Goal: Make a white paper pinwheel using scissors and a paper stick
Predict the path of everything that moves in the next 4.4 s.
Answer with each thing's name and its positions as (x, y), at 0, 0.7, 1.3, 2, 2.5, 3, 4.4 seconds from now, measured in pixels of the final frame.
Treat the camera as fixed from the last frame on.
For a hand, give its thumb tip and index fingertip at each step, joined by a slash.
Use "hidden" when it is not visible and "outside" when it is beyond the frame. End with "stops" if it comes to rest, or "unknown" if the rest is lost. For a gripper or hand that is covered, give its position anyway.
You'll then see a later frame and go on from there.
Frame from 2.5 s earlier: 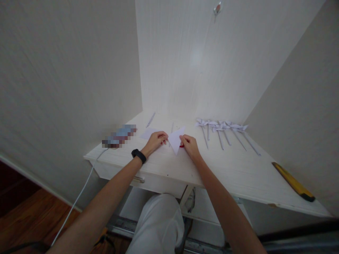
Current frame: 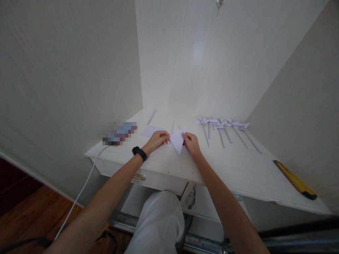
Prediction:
white folded paper square: (177, 140) (175, 135) (175, 134) (175, 131) (175, 131) (176, 129) (174, 128)
right hand: (182, 133)/(184, 141) (179, 136)/(183, 142) (180, 135)/(182, 141) (180, 136)/(182, 141) (178, 139)/(182, 143) (181, 136)/(181, 139) (181, 135)/(182, 138)

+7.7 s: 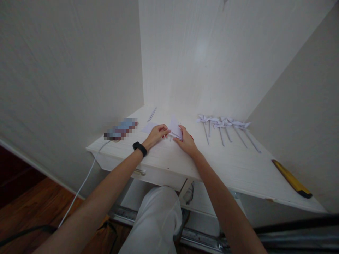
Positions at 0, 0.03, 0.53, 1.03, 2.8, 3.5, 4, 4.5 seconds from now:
white folded paper square: (176, 129) (175, 128) (175, 128) (179, 130) (179, 130) (175, 130) (172, 132) (171, 135)
left hand: (170, 132)/(168, 133) (170, 132)/(168, 133) (172, 132)/(168, 134) (172, 132)/(168, 133) (175, 140)/(173, 141) (174, 135)/(175, 135) (172, 132)/(174, 129) (172, 132)/(173, 134)
right hand: (174, 139)/(177, 126) (174, 138)/(177, 126) (174, 137)/(177, 127) (183, 134)/(181, 133) (178, 133)/(179, 131) (179, 133)/(179, 127) (178, 135)/(175, 128) (180, 138)/(173, 132)

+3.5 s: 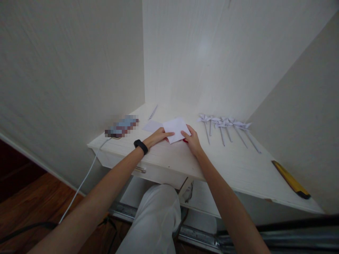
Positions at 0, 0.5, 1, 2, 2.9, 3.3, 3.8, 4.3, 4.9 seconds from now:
right hand: (181, 132)/(181, 126) (180, 134)/(176, 127) (182, 137)/(175, 130) (182, 136)/(174, 130) (181, 132)/(180, 131) (182, 131)/(182, 130) stops

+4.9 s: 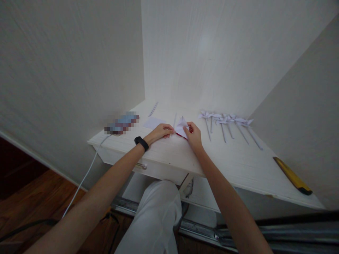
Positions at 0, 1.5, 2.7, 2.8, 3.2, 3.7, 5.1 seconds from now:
left hand: (175, 132)/(174, 133) (174, 132)/(173, 132) (171, 129)/(171, 129) stops

